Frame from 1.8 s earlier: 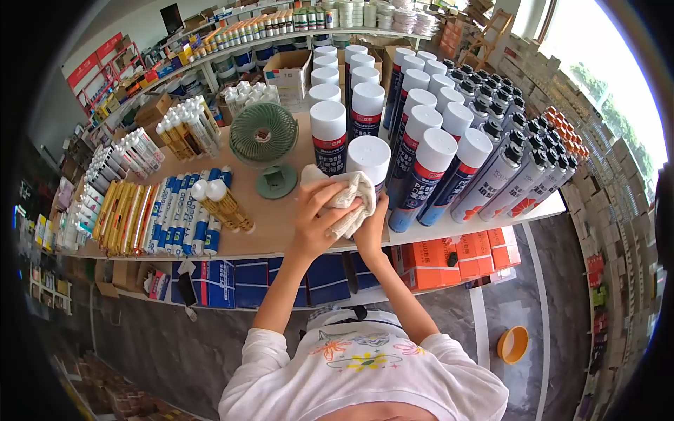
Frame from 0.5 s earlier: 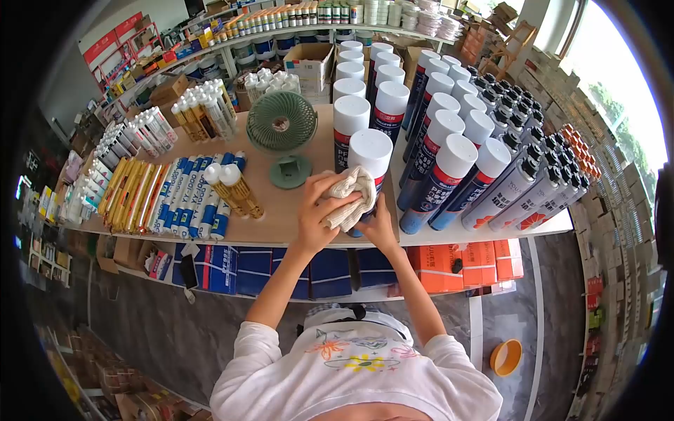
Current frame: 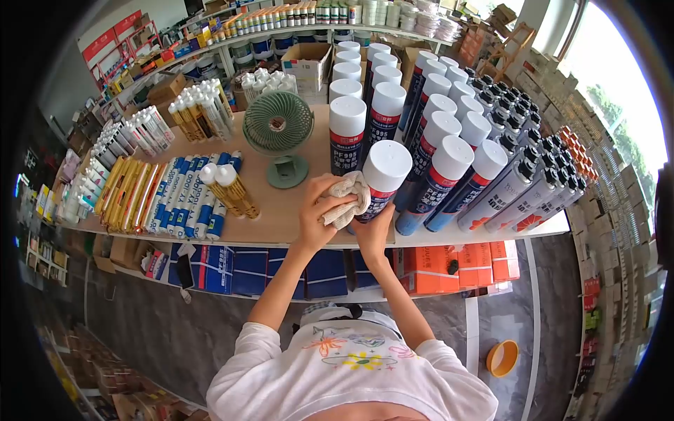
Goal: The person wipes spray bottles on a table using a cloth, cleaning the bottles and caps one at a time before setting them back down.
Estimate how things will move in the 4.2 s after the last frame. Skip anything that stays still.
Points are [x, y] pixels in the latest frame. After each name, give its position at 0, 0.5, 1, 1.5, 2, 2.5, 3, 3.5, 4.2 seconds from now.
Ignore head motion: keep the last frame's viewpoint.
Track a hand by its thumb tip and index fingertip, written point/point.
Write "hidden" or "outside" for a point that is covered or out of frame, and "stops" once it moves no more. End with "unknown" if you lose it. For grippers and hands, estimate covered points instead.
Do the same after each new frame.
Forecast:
off-white cloth: [349, 198] [339, 204] [352, 204] [357, 201] [346, 208] [362, 207] [365, 200] [369, 201] [362, 221]
blue spray can with white cap: [379, 189] [369, 183] [374, 178] [380, 182] [375, 187] [375, 181] [376, 173] [377, 172] [375, 182]
left hand: [351, 208]/[353, 196] [341, 214]/[342, 201] [354, 215]/[358, 203] [363, 212]/[366, 202] [347, 218]/[351, 206] [363, 218]/[373, 208] [367, 212]/[377, 200] [370, 214]/[383, 204] [363, 234]/[373, 222]
right hand: [348, 214]/[380, 196] [354, 224]/[380, 195] [348, 215]/[366, 191] [349, 216]/[378, 198] [348, 222]/[380, 199] [353, 214]/[376, 194] [353, 206]/[379, 195] [355, 207]/[378, 198] [365, 225]/[370, 195]

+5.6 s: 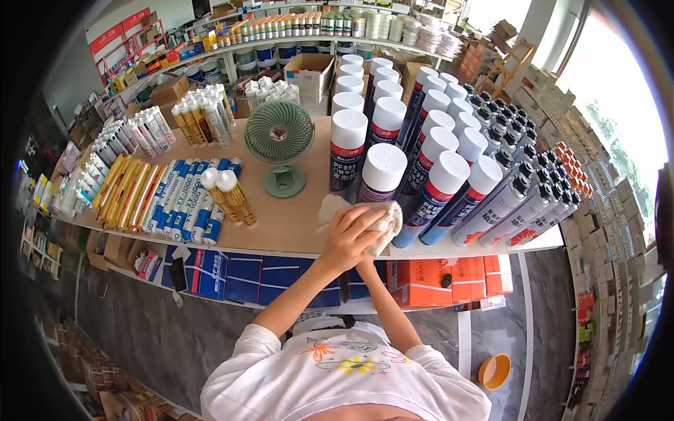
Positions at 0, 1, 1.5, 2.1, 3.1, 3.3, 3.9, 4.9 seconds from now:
off-white cloth: [377, 223] [321, 235] [326, 232] [341, 235] [334, 237] [356, 254] [341, 244] [303, 227]
blue spray can with white cap: [376, 194] [376, 200] [369, 235] [347, 278] [374, 242] [381, 219] [377, 224] [368, 248]
left hand: [378, 238]/[381, 231] [327, 243]/[327, 231] [332, 233]/[333, 223] [346, 259]/[354, 241] [346, 246]/[344, 233] [365, 262]/[361, 263] [345, 255]/[349, 245] [340, 275]/[364, 223]
right hand: [368, 224]/[376, 217] [351, 218]/[377, 210] [339, 261]/[355, 233] [331, 293]/[341, 254] [339, 274]/[360, 245] [352, 254]/[372, 229] [350, 255]/[375, 237] [345, 289]/[346, 254]

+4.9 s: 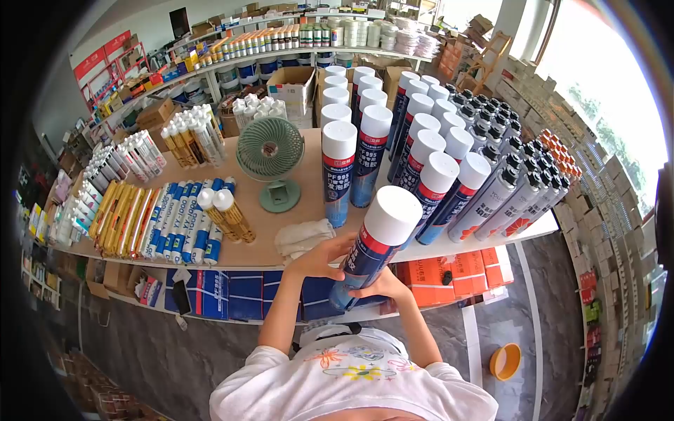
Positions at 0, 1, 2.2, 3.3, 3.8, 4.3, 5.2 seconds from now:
blue spray can with white cap: [369, 253] [374, 209] [373, 200] [372, 182] [374, 172] stops
left hand: [345, 281]/[362, 230] [386, 225]/[364, 197] [365, 244]/[352, 223] [329, 216]/[316, 204] [358, 229]/[353, 211] [362, 235]/[355, 210] [355, 246]/[359, 231]
right hand: [350, 295]/[347, 261] [358, 251]/[377, 226] [364, 245]/[380, 218] [361, 228]/[376, 209] [365, 223]/[379, 208] [366, 222]/[377, 209] [375, 248]/[378, 236]

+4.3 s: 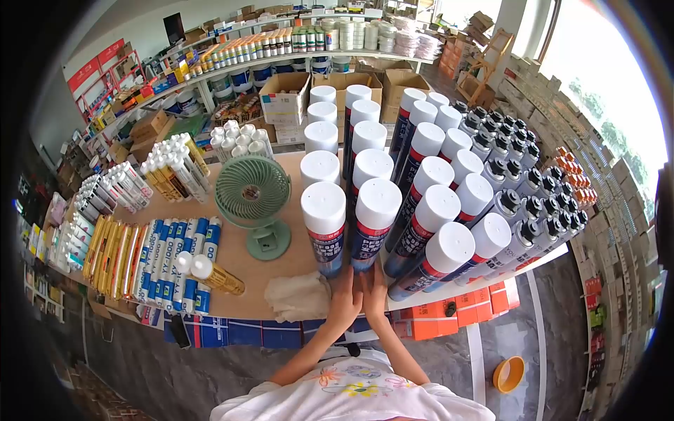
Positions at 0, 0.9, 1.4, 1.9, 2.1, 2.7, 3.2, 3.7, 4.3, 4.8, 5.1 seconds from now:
blue spray can with white cap: [421, 226] [421, 226] [421, 226] [421, 226] [421, 226] [421, 226] [444, 206] [436, 203] stops
blue spray can with white cap: [422, 185] [422, 185] [422, 185] [422, 185] [422, 185] [422, 185] [422, 185] [422, 185] [422, 185] [417, 183] [429, 172]
left hand: [358, 291]/[350, 265] [349, 309]/[354, 294] [303, 307]/[301, 293] [385, 311]/[379, 289] [405, 308]/[381, 270] [409, 307]/[386, 254] [414, 303]/[396, 257] [419, 296]/[401, 260] [398, 283]/[386, 253] [386, 239]/[382, 227] [392, 235]/[394, 225]
right hand: [363, 275]/[376, 258] [373, 305]/[376, 293] [420, 297]/[422, 293] [418, 293]/[430, 281] [410, 296]/[430, 272] [404, 294]/[429, 273] [407, 294]/[430, 274] [413, 293]/[440, 276] stops

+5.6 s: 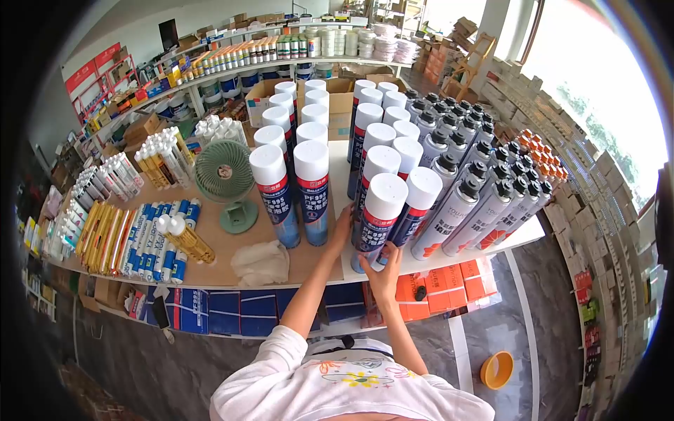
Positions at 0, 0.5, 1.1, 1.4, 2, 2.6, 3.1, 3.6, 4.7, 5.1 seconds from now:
left hand: [349, 207]/[353, 204] [345, 190]/[348, 190] [351, 188]/[359, 192] [355, 189]/[361, 191] [371, 268]/[348, 232] [377, 270]/[362, 221] [383, 264]/[361, 221] [325, 266]/[315, 241] [245, 231]/[245, 224] [247, 233]/[249, 224]
right hand: [362, 258]/[386, 242] [362, 258]/[385, 242] [362, 258]/[384, 246] [362, 258]/[384, 245] [384, 250]/[409, 233] [386, 251]/[408, 233] [393, 248]/[413, 227] [401, 263]/[411, 247] [331, 297]/[328, 290] [337, 292]/[335, 285]

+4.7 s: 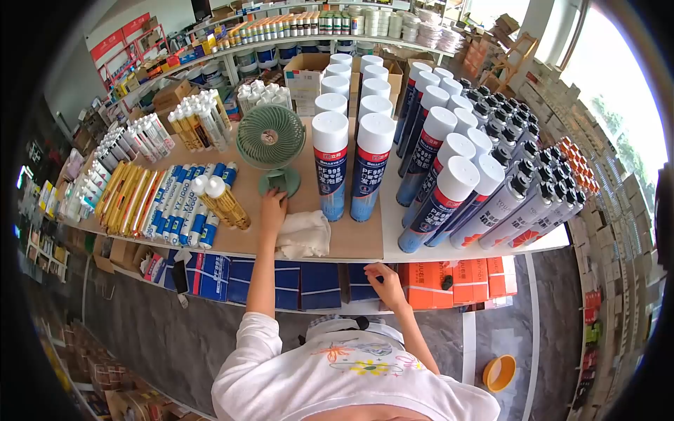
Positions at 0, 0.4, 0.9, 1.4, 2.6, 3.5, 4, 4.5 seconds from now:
off-white cloth: [303, 234] [303, 234] [303, 234] [303, 234] [320, 241] [484, 168] [474, 180] [469, 187]
blue spray can with white cap: [437, 207] [437, 207] [437, 207] [437, 207] [434, 208] [434, 207] [423, 215] [418, 220]
left hand: [285, 199]/[285, 192] [287, 202]/[290, 193] [285, 200]/[287, 191] [291, 207]/[292, 200] [310, 255]/[312, 237] [454, 174]/[490, 157] [445, 188]/[478, 167] [435, 196]/[470, 175]
right hand: [369, 276]/[368, 268] [376, 271]/[375, 263] [378, 271]/[376, 264] [384, 274]/[382, 267] [403, 253]/[406, 247] [422, 206]/[460, 191] [410, 209]/[447, 193] [405, 207]/[433, 191]

